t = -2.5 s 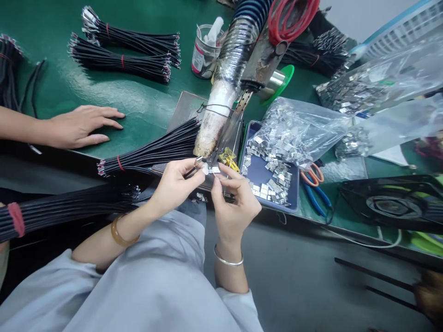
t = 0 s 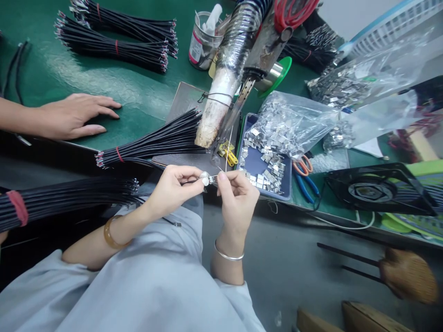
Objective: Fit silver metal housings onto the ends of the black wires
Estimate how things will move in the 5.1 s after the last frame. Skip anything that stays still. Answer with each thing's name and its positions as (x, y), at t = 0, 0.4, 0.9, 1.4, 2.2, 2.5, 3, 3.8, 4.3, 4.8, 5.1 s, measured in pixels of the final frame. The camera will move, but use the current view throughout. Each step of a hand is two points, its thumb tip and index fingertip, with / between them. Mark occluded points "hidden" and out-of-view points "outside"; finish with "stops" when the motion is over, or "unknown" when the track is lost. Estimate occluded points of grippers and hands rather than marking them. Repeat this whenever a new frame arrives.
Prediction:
thin solder wire: (226, 161) (231, 165) (232, 161) (232, 159) (225, 161) (290, 164) (256, 143) (236, 167) (223, 155) (225, 153) (220, 155)
black wire: (184, 181) (186, 169) (192, 160) (191, 159) (177, 196) (145, 201) hidden hidden hidden hidden hidden
silver metal housing: (212, 179) (214, 168) (217, 158) (218, 158) (198, 192) hidden hidden hidden hidden hidden hidden
silver metal housing: hidden hidden hidden hidden hidden hidden hidden (245, 163) (214, 171) (215, 169) (209, 169)
left hand: (210, 183)/(210, 187) (208, 170)/(206, 178) (213, 162)/(212, 169) (210, 162)/(212, 167) (190, 197)/(191, 204) (139, 210)/(141, 203) (188, 153)/(194, 155) (204, 170)/(203, 176) (206, 173)/(206, 178) stops
right hand: (219, 171)/(218, 184) (226, 176)/(227, 179) (218, 170)/(218, 178) (218, 170)/(218, 177) (234, 184)/(235, 190) (290, 178)/(288, 187) (257, 154)/(257, 156) (244, 168)/(243, 173) (217, 174)/(214, 176) (221, 176)/(215, 176) (211, 173)/(208, 174)

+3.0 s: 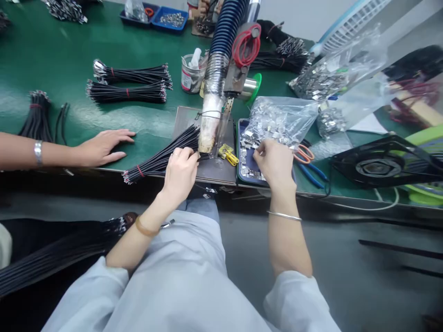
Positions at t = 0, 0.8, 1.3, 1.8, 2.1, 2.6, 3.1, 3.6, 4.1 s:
thin solder wire: (253, 143) (237, 165) (225, 157) (226, 156) (222, 158) (226, 158) (237, 162) (232, 159) (230, 166)
black wire: hidden (201, 178) (200, 176) (196, 175) (198, 175) (196, 176) (196, 169) (197, 167) (193, 167)
silver metal housing: hidden (244, 161) (220, 172) (220, 170) (215, 171) (214, 168) (231, 172) (219, 169) (212, 168)
left hand: (195, 162)/(201, 163) (211, 172)/(212, 178) (213, 174)/(214, 179) (213, 173)/(211, 180) (213, 176)/(213, 180) (211, 172)/(212, 175) (217, 172)/(211, 174) (214, 172)/(212, 172) (217, 167)/(210, 173)
right hand: (257, 152)/(257, 154) (244, 165)/(244, 169) (223, 174)/(221, 177) (226, 175)/(222, 176) (218, 174)/(215, 175) (216, 175)/(213, 176) (235, 181)/(231, 179) (227, 178)/(223, 179) (223, 186)/(221, 188)

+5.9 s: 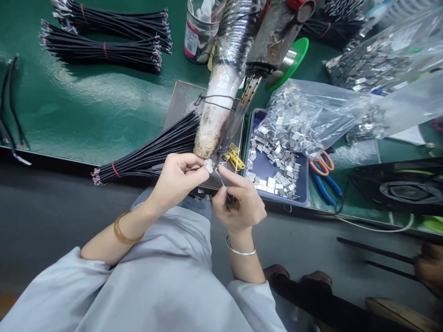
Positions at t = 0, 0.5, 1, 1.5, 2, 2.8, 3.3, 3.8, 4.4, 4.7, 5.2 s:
thin solder wire: (237, 164) (236, 163) (230, 158) (230, 170) (230, 164) (233, 157) (224, 166) (233, 163) (230, 161) (236, 162) (238, 164)
black wire: (194, 168) (194, 171) (195, 176) (188, 182) (190, 182) (194, 173) (196, 187) (193, 180) (193, 172) (195, 177) (195, 177)
silver metal housing: (219, 167) (220, 168) (218, 173) (213, 182) (215, 182) (217, 170) (216, 187) (218, 176) (218, 168) stops
left hand: (214, 171)/(212, 178) (210, 171)/(213, 178) (213, 176)/(214, 184) (208, 185)/(204, 199) (210, 187)/(212, 193) (210, 175)/(214, 178) (209, 188)/(211, 195) (209, 181)/(213, 184) (207, 173)/(212, 179) (207, 176)/(211, 183) (207, 176)/(210, 182)
right hand: (222, 185)/(218, 196) (221, 181)/(218, 192) (221, 183)/(221, 186) (219, 188)/(217, 193) (220, 187)/(220, 189) (215, 184)/(216, 191) (223, 180)/(225, 187) (217, 185)/(216, 189) (217, 181)/(217, 187) (219, 185)/(219, 193) (218, 186)/(218, 194)

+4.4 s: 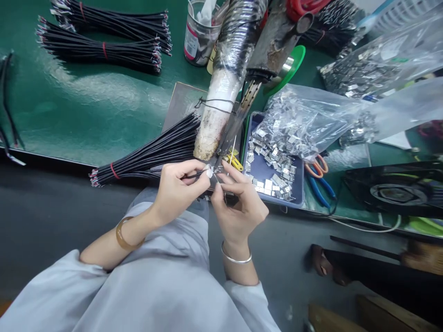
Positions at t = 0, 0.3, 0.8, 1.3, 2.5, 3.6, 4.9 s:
thin solder wire: (230, 163) (236, 164) (238, 167) (238, 181) (264, 161) (234, 172) (231, 162)
black wire: (193, 174) (194, 179) (195, 179) (192, 197) hidden hidden hidden
silver metal housing: (217, 171) (218, 173) (218, 174) (216, 198) hidden hidden hidden
black wire: hidden hidden hidden hidden (193, 193) (189, 182) (194, 175)
silver metal housing: hidden hidden hidden hidden hidden (217, 183) (217, 172)
left hand: (207, 175)/(211, 181) (206, 179)/(210, 185) (207, 178)/(210, 184) (205, 196)/(209, 203) (204, 188)/(204, 199) (217, 186)/(209, 189) (211, 174)/(214, 180)
right hand: (216, 183)/(217, 190) (218, 187)/(219, 195) (217, 188)/(218, 196) (236, 198)/(237, 202) (267, 166)/(269, 171) (223, 192)/(222, 195) (217, 179)/(217, 185)

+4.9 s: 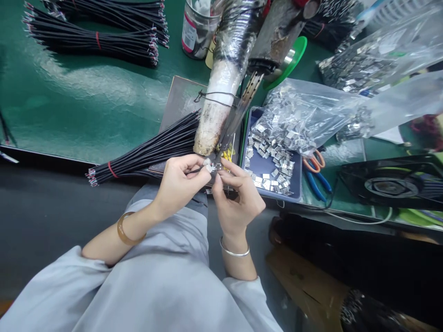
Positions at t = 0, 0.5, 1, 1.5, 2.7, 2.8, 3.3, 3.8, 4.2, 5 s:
thin solder wire: (231, 157) (232, 155) (233, 156) (228, 168) (230, 152) (231, 156) (223, 166) (233, 170) (239, 174) (234, 163)
black wire: (194, 171) (194, 172) (194, 175) (189, 178) (192, 174) (192, 174) (194, 189) (187, 184) (188, 180) (190, 173)
silver metal housing: (217, 167) (217, 168) (217, 170) (211, 178) (217, 167) (218, 168) (221, 187) (208, 180) (210, 180) (216, 171)
left hand: (210, 169)/(213, 175) (211, 170)/(212, 178) (211, 174)/(212, 182) (212, 180)/(208, 186) (211, 173)/(216, 178) (211, 173)/(216, 179) (211, 185)/(207, 198) (208, 185)/(208, 197) (209, 183)/(207, 194) (210, 172)/(205, 183)
right hand: (217, 174)/(217, 180) (217, 174)/(218, 181) (216, 176)/(217, 184) (212, 185)/(213, 190) (216, 177)/(217, 182) (218, 177)/(218, 180) (224, 175)/(225, 183) (212, 184)/(209, 185) (214, 187)/(213, 186) (218, 177)/(215, 182)

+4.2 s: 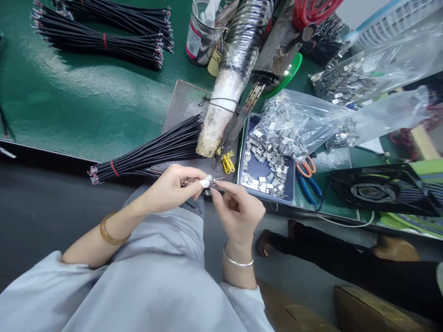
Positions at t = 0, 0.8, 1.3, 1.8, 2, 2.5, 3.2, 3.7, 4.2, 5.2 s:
thin solder wire: (239, 176) (235, 165) (229, 159) (233, 158) (233, 161) (269, 170) (266, 153) (254, 162) (250, 160) (236, 165)
black wire: (190, 181) (192, 174) (194, 171) (194, 176) (194, 176) (182, 184) hidden hidden hidden hidden
silver metal housing: (211, 181) (217, 172) (219, 166) (218, 170) (217, 171) (199, 175) hidden hidden hidden hidden
black wire: hidden hidden hidden hidden hidden hidden (192, 180) (194, 189) (193, 184) (192, 180)
left hand: (211, 184)/(208, 195) (211, 173)/(206, 183) (212, 168)/(213, 176) (217, 171)/(210, 183) (217, 174)/(208, 185) (199, 178)/(201, 182) (204, 178)/(210, 179) (209, 191)/(210, 195) (207, 189)/(207, 193) (210, 182)/(207, 185)
right hand: (215, 188)/(214, 186) (218, 178)/(217, 183) (218, 174)/(218, 179) (217, 178)/(217, 183) (217, 177)/(217, 181) (267, 173)/(273, 177) (266, 158)/(264, 162) (258, 167)/(260, 173) (251, 170)/(252, 172) (215, 180)/(212, 182)

